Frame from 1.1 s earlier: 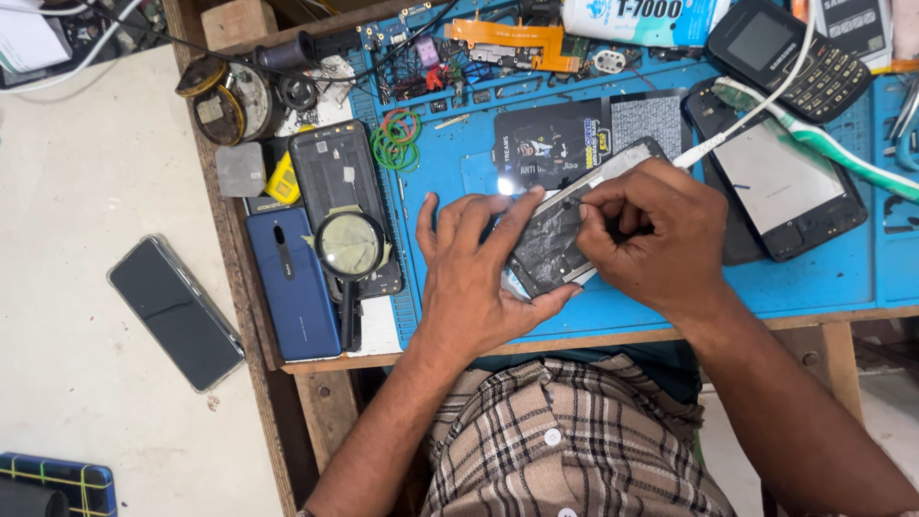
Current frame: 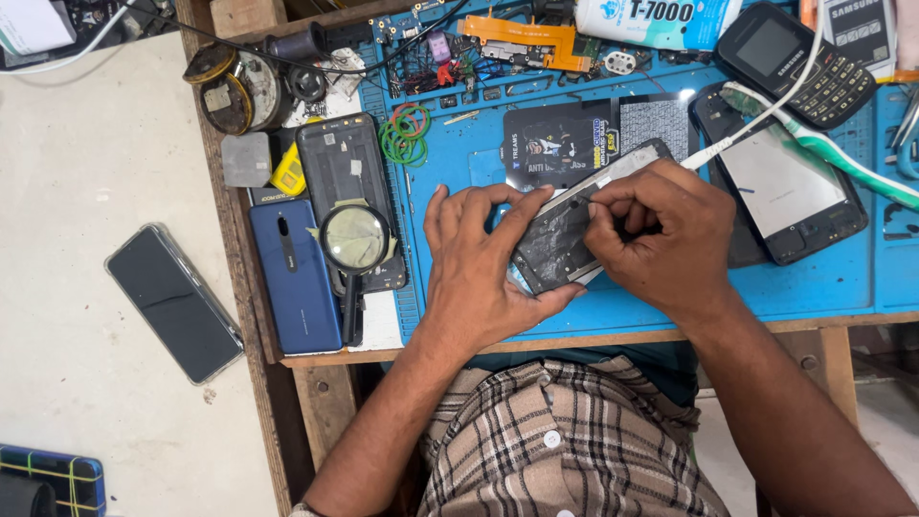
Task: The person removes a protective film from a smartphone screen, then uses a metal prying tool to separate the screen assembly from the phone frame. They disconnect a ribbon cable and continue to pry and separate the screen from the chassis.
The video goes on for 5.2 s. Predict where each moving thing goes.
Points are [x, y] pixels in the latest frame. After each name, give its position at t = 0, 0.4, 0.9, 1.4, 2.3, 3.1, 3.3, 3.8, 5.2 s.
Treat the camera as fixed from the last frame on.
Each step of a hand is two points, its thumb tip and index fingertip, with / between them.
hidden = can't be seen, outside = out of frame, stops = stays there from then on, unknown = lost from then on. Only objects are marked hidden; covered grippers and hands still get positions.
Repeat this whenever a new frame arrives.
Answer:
disassembled smartphone: [592, 220] [593, 217] [596, 219] [595, 220] [597, 223] [601, 223] [599, 226] [593, 226] [618, 233]
left hand: [578, 300]/[548, 194] [581, 294]/[548, 199] [580, 297]/[550, 196] [579, 293]/[549, 198] [579, 297]/[552, 202] [581, 306]/[549, 195] [577, 308]/[538, 200] [564, 303]/[541, 202] [580, 321]/[519, 204]
right hand: [593, 205]/[600, 198] [587, 205]/[597, 197] [569, 210]/[578, 202] [575, 200]/[589, 204] [672, 157]/[679, 167] [592, 214]/[597, 205] [595, 207]/[600, 201] [581, 214]/[585, 210] [578, 237]/[584, 229]

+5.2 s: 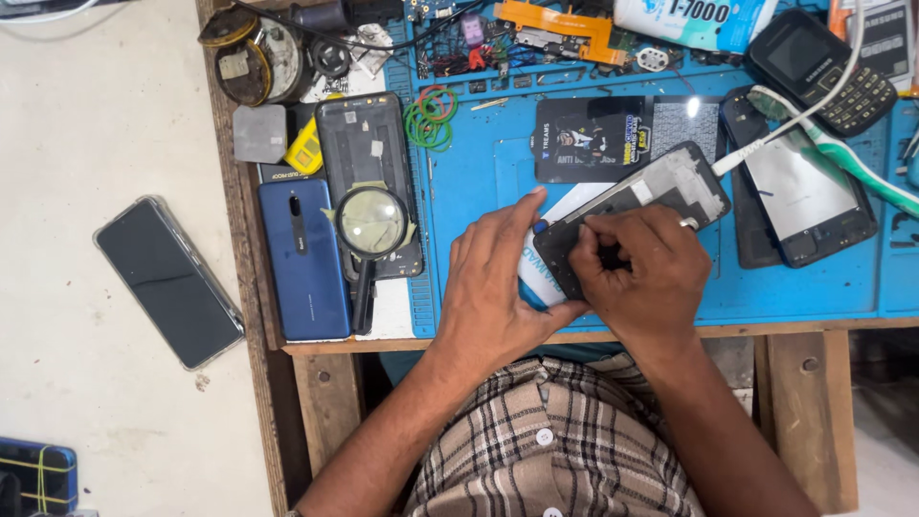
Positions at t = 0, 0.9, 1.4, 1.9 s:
disassembled smartphone: [629, 224] [676, 207] [672, 249] [665, 241]
white charging cable: [841, 80] [906, 24] [871, 45] [860, 37]
left hand: [583, 311]/[536, 190] [594, 302]/[651, 295] [606, 342]/[636, 330] [582, 319]/[613, 282]
right hand: [584, 229]/[593, 220] [726, 222]/[727, 221] [793, 284]/[774, 284] [777, 292]/[759, 287]

